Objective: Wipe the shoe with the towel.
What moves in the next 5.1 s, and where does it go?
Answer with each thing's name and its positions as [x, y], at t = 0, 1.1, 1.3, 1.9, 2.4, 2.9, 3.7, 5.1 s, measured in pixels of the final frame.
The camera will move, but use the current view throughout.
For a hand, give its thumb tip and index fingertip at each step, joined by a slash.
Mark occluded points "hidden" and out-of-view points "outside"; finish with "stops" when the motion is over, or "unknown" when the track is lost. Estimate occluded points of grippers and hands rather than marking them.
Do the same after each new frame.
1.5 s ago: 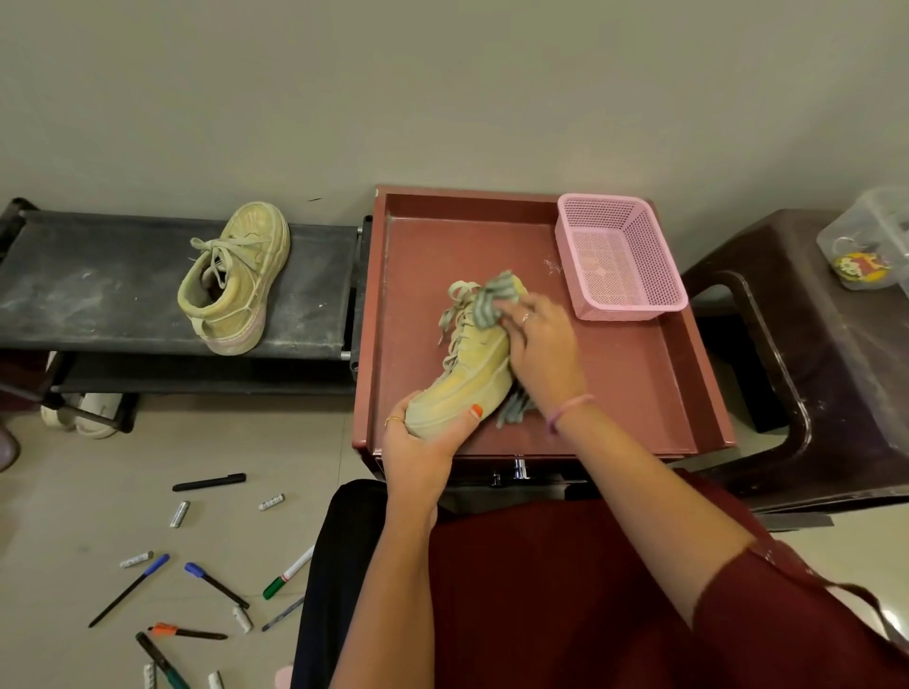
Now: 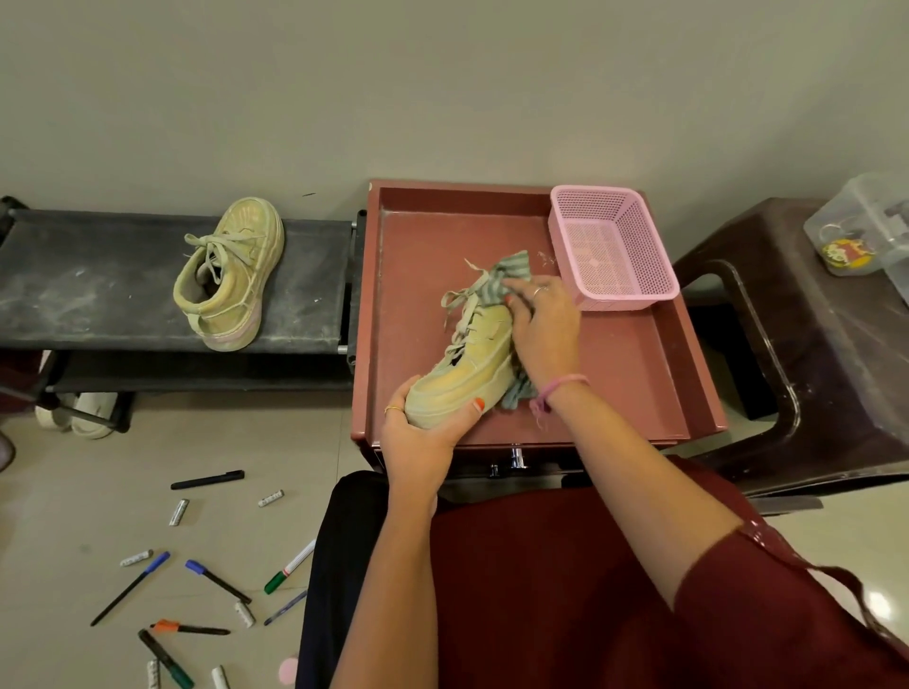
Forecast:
pale yellow sneaker: [469, 358] [486, 346] [497, 340] [538, 349] [518, 382] [497, 405] [495, 371] hidden
green striped towel: [504, 288] [557, 352] [575, 362] [636, 342] [575, 325] [557, 376] [642, 448] [499, 388]
left hand: [477, 405]/[424, 376] [456, 398]/[436, 388] [432, 389]/[431, 385] [538, 346]/[586, 352] [539, 384]/[562, 385] [496, 397]/[539, 396] [465, 376]/[512, 371] unknown
right hand: [514, 294]/[507, 279] [565, 310]/[561, 299] [579, 300]/[574, 299] [577, 363]/[627, 331] [585, 334]/[562, 326] [574, 415]/[569, 382] [610, 433]/[617, 381] [508, 351]/[526, 313]

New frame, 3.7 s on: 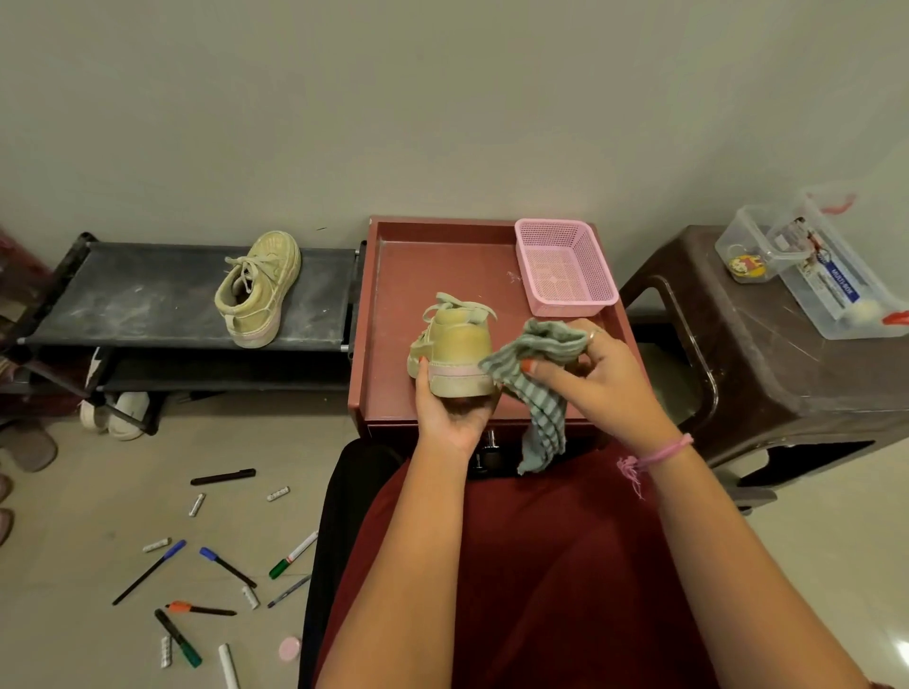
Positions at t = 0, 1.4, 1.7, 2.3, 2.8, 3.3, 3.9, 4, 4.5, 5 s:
pale yellow sneaker: [456, 347] hidden [414, 362] [387, 353] [396, 336] [395, 356] [396, 356] [403, 359] [418, 365] [425, 362]
green striped towel: [540, 375] [458, 356] [452, 368] [412, 347] [367, 345] [439, 329] [426, 331] [445, 316] [443, 311] [458, 308]
right hand: [518, 365]/[523, 331] [461, 326]/[478, 303] [452, 331]/[472, 318] [417, 361]/[410, 345] [377, 364]/[373, 341] [444, 336]/[442, 322] [440, 348]/[433, 328] [455, 326]/[452, 313] [454, 320]/[448, 319] [468, 316]/[461, 321]

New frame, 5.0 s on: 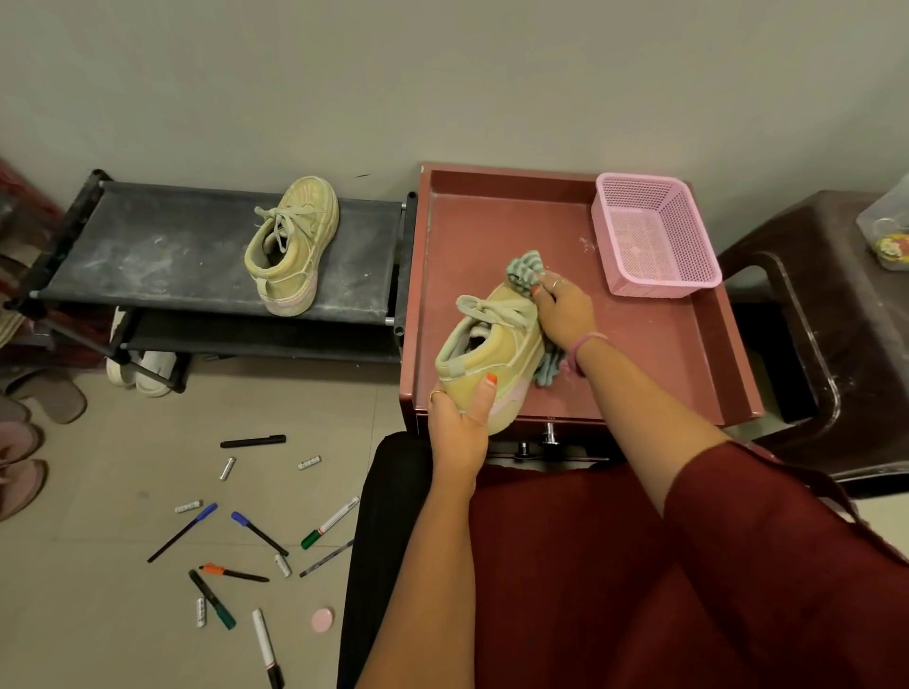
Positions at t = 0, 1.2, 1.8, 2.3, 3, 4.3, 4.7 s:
pale yellow sneaker: [493, 352] [466, 342] [483, 337] [316, 238] [361, 237] [363, 251] [363, 251]
pale yellow sneaker: [293, 246] [293, 246] [293, 246] [293, 246] [293, 246] [282, 245] [247, 207]
green striped towel: [528, 284] [508, 275] [544, 417] [527, 330] [521, 334] [537, 362] [558, 369]
left hand: [494, 374]/[471, 375] [456, 367]/[464, 357] [477, 371]/[467, 360] [346, 275]/[304, 285] [375, 286]/[336, 268] [270, 332]/[248, 276] [294, 291]/[230, 202]
right hand: [541, 295]/[530, 300] [516, 301]/[507, 296] [539, 367]/[518, 356] [553, 299]/[533, 291] [547, 305]/[527, 300] [568, 333]/[546, 325] [596, 338]/[569, 328]

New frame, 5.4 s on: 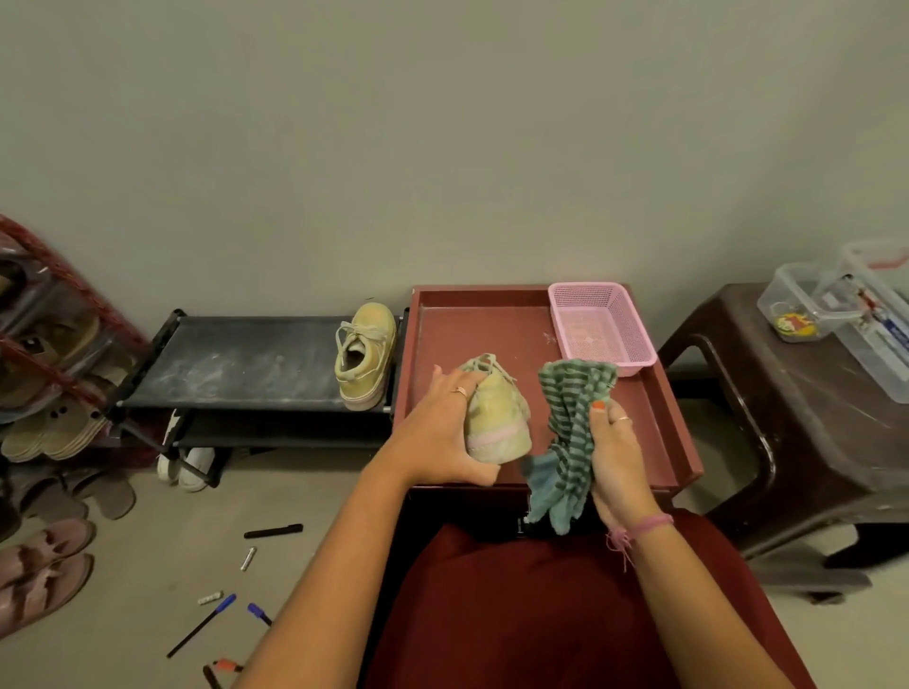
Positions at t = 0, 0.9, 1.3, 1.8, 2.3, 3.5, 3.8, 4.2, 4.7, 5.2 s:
pale yellow sneaker: [494, 408] [501, 389] [503, 381] [536, 391] [551, 390] [521, 382] [527, 382] [503, 387] [469, 405] [464, 406]
green striped towel: [568, 438] [528, 373] [524, 362] [561, 388] [578, 391] [542, 364] [557, 396] [526, 373] [490, 389] [491, 388]
left hand: [498, 469]/[490, 372] [543, 425]/[512, 345] [531, 420]/[511, 368] [571, 438]/[551, 358] [577, 432]/[563, 353] [553, 413]/[525, 351] [551, 431]/[519, 354] [533, 429]/[504, 355] [487, 440]/[461, 376] [483, 439]/[458, 380]
right hand: [593, 404]/[577, 392] [516, 414]/[500, 389] [515, 375]/[511, 355] [567, 417]/[559, 380] [580, 419]/[576, 378] [543, 380]/[532, 349] [553, 353]/[529, 373] [524, 385]/[509, 363] [478, 423]/[468, 385] [466, 417]/[463, 391]

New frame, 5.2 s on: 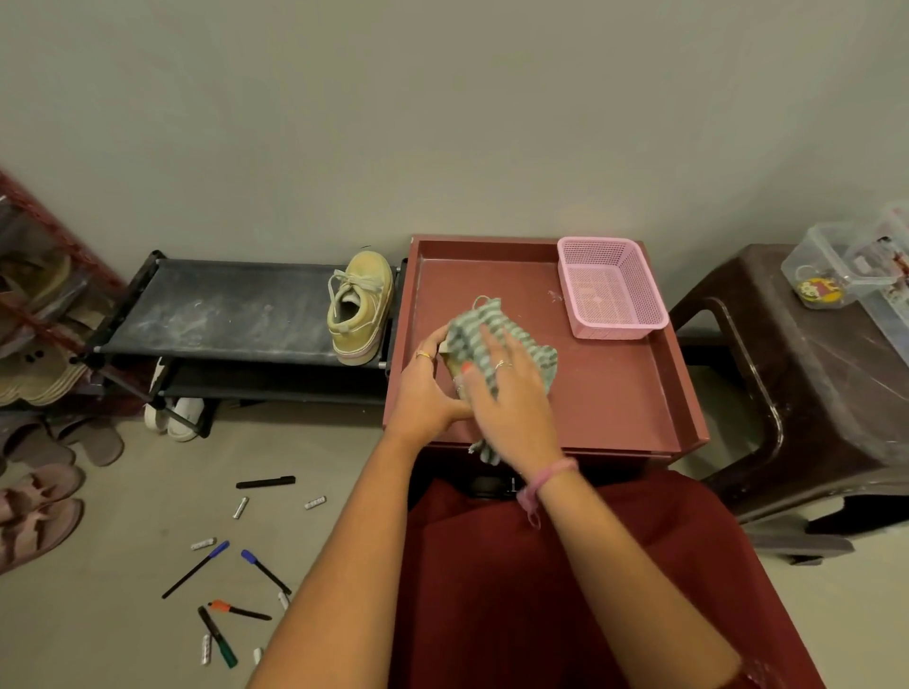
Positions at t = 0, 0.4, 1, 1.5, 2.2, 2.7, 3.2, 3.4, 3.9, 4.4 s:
pale yellow sneaker: [466, 364] [487, 367] [465, 367] [466, 374] [475, 368] [474, 367] [475, 367] [471, 366] [475, 361] [467, 351]
green striped towel: [497, 345] [505, 346] [515, 343] [511, 338] [528, 342] [494, 353] [490, 366] [503, 370] [516, 371] [511, 357]
left hand: [486, 399]/[461, 336] [498, 411]/[463, 352] [481, 416]/[442, 351] [485, 415]/[452, 352] [481, 418]/[448, 353] [485, 410]/[448, 351] [486, 413]/[450, 347] [489, 412]/[457, 340] [496, 408]/[483, 357] [494, 391]/[486, 344]
right hand: [469, 375]/[466, 348] [484, 377]/[480, 353] [491, 352]/[477, 346] [464, 337]/[471, 344] [510, 354]/[508, 351] [469, 389]/[467, 347] [498, 359]/[494, 336] [504, 342]/[515, 310] [509, 341]/[525, 342] [516, 319]/[525, 327]

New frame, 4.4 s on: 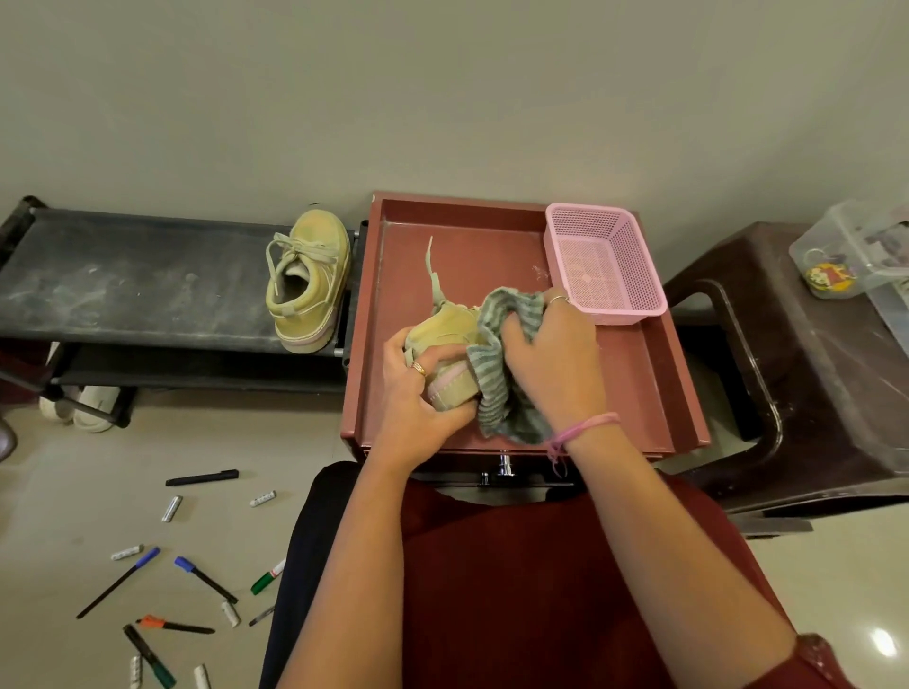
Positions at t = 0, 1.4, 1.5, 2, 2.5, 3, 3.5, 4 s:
pale yellow sneaker: [450, 351] [461, 351] [460, 351] [456, 354] [463, 358] [461, 360] [472, 357] [468, 354]
green striped towel: [504, 358] [545, 382] [567, 351] [476, 364] [489, 325] [489, 331] [548, 341] [508, 356]
left hand: [484, 401]/[475, 343] [459, 412]/[407, 327] [457, 413]/[409, 331] [454, 419]/[414, 336] [460, 421]/[424, 342] [457, 429]/[418, 345] stops
right hand: [512, 311]/[522, 321] [550, 350]/[556, 336] [569, 339]/[572, 314] [508, 388]/[497, 337] [514, 352]/[494, 308] [493, 337]/[477, 298] [571, 342]/[556, 289] [513, 388]/[526, 333]

